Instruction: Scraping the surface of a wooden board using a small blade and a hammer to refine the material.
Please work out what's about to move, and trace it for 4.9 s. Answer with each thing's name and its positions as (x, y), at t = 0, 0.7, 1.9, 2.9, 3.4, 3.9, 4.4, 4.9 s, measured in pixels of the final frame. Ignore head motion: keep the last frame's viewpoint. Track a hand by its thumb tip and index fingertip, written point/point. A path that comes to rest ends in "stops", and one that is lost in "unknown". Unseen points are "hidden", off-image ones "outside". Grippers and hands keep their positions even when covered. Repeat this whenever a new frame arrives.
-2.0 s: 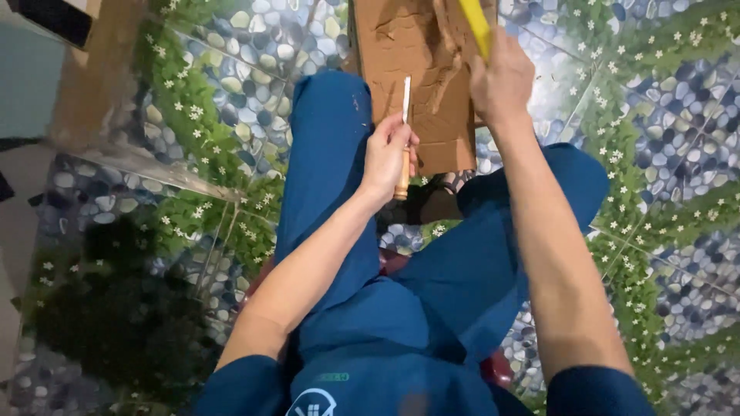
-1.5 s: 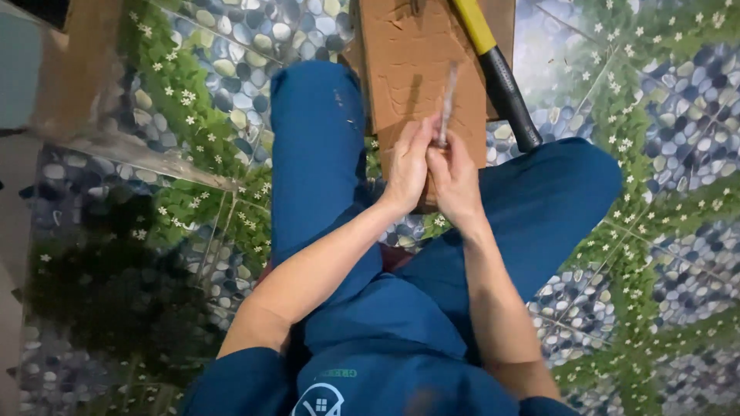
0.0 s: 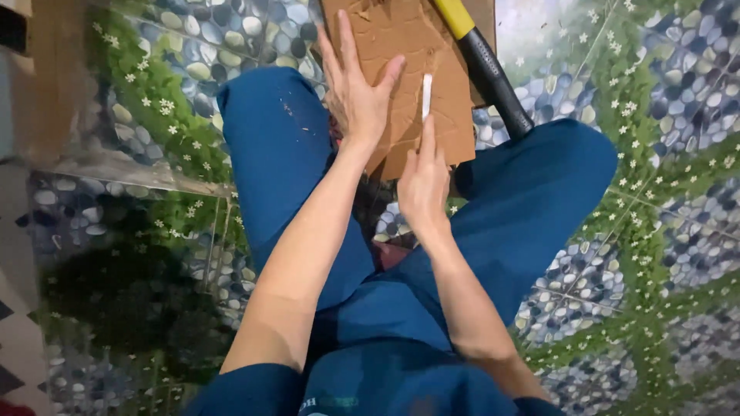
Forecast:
small chisel with wooden handle: (425, 127) (416, 136) (427, 134) (424, 119) (419, 114) (414, 126) (417, 113) (465, 133)
left hand: (398, 57)/(339, 19) (398, 56)/(340, 17) (396, 56)/(338, 20) (397, 60)/(341, 23) (396, 59)/(339, 24) (396, 60)/(338, 25) (395, 60)/(339, 26) (442, 93)/(447, 60)
right hand: (414, 150)/(431, 116) (404, 158)/(420, 126) (415, 157)/(433, 125) (411, 141)/(432, 109) (401, 135)/(426, 102) (398, 142)/(422, 110) (401, 130)/(424, 101) (452, 148)/(479, 118)

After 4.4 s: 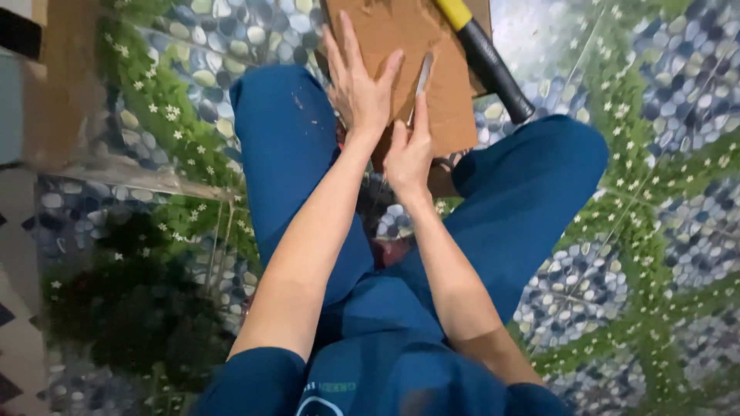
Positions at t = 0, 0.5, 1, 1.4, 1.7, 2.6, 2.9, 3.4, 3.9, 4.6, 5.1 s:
small chisel with wooden handle: (417, 104) (465, 120) (430, 107) (424, 99) (420, 97) (445, 115) (427, 116) (432, 107) stops
left hand: (396, 53)/(343, 21) (442, 82)/(446, 51) (413, 41)/(406, 2) (416, 42)/outside stops
right hand: (403, 121)/(424, 93) (453, 135)/(478, 107) (422, 128)/(435, 96) (410, 121)/(429, 89) (406, 117)/(426, 85) (425, 140)/(447, 116) (422, 139)/(433, 107) (420, 125)/(436, 95) (415, 126)/(431, 98) (415, 126)/(434, 93) (413, 123)/(433, 92)

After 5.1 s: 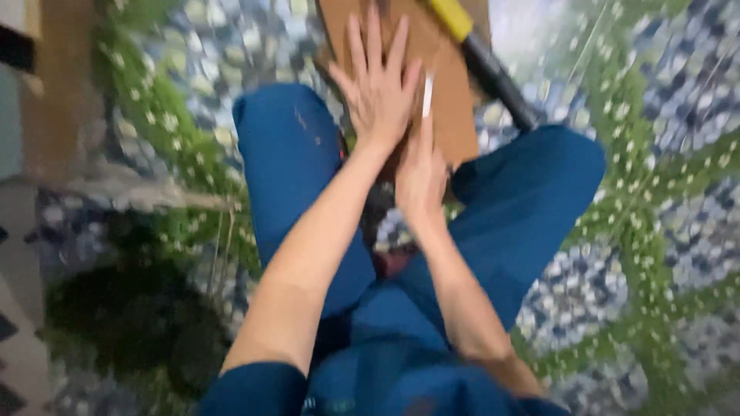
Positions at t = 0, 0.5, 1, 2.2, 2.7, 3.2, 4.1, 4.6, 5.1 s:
small chisel with wooden handle: (425, 125) (426, 120) (419, 138) (428, 121) (427, 131) (424, 119) (422, 137) (419, 142) (476, 130)
left hand: (416, 58)/(403, 18) (416, 57)/(401, 16) (414, 54)/(400, 15) (414, 55)/(402, 19) (413, 53)/(402, 15) (412, 58)/(401, 24) (411, 52)/(400, 14) (411, 56)/(402, 18) (457, 128)/(453, 111)
right hand: (411, 139)/(430, 108) (410, 135)/(435, 101) (413, 158)/(426, 126) (418, 141)/(433, 111) (419, 153)/(432, 121) (418, 134)/(426, 106) (417, 150)/(428, 121) (415, 155)/(425, 125) (471, 143)/(484, 113)

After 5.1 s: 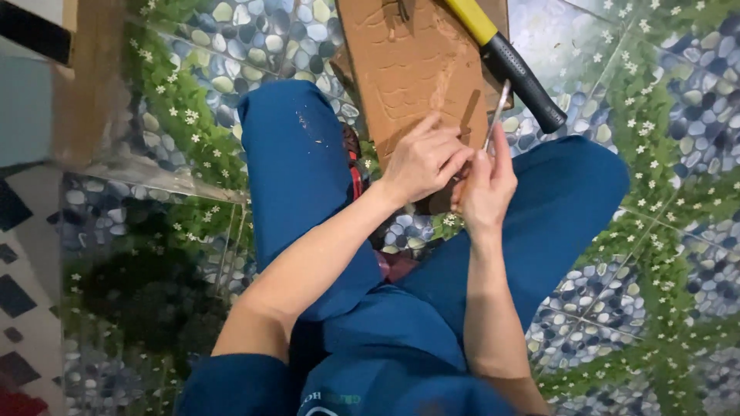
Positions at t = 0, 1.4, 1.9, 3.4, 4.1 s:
small chisel with wooden handle: (487, 141) (431, 143) (428, 146) (429, 136) (428, 123)
left hand: (467, 138)/(464, 121) (421, 74)/(427, 36) stops
right hand: (482, 154)/(496, 124) (426, 157)/(437, 128) (423, 164)/(435, 135) (419, 152)/(436, 125) (420, 136)/(439, 109)

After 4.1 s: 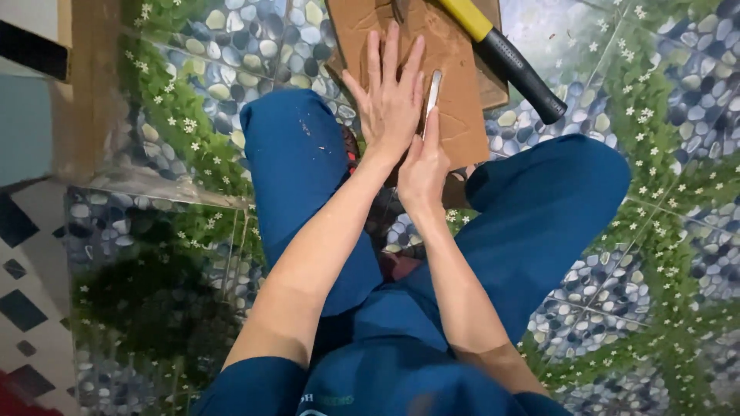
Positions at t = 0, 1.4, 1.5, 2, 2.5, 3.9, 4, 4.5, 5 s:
small chisel with wooden handle: (427, 122) (531, 123) (542, 124) (532, 119) (519, 117) (515, 142) (514, 142) (499, 134) (492, 134)
left hand: (419, 72)/(421, 36) (441, 73)/(445, 39) (450, 86)/(451, 58) (447, 54)/(432, 14) (438, 91)/(440, 56) (457, 167)/(454, 148) (446, 152)/(441, 130) (443, 135)/(431, 94) (457, 154)/(435, 102)
right hand: (419, 135)/(436, 108) (525, 140)/(537, 106) (538, 137)/(546, 106) (532, 133)/(530, 106) (515, 130)/(520, 106) (506, 158)/(520, 127) (505, 156)/(518, 127) (493, 151)/(502, 124) (488, 150)/(495, 122)

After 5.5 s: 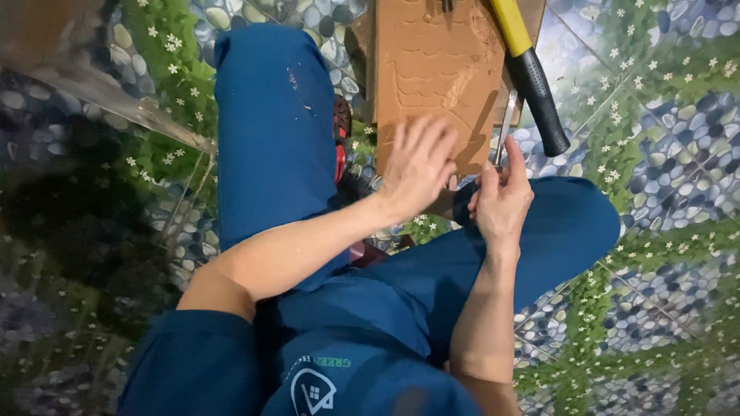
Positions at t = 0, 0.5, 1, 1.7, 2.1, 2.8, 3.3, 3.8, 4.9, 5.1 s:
small chisel with wooden handle: (501, 150) (505, 148) (465, 168) (480, 156) (476, 161) (470, 142) (474, 163) (466, 143) (481, 151) (458, 147)
left hand: (452, 165)/(455, 132) (411, 101)/(410, 62) (439, 111)/(441, 72) (450, 113)/(444, 63) (448, 117)/(445, 66) (442, 118)/(445, 68) stops
right hand: (491, 164)/(505, 138) (494, 164)/(511, 136) (459, 186)/(468, 156) (480, 180)/(480, 146) (475, 180)/(478, 148) (471, 167)/(471, 136) (474, 183)/(475, 152) (464, 162)/(469, 129) (483, 170)/(479, 143) (457, 168)/(460, 140)

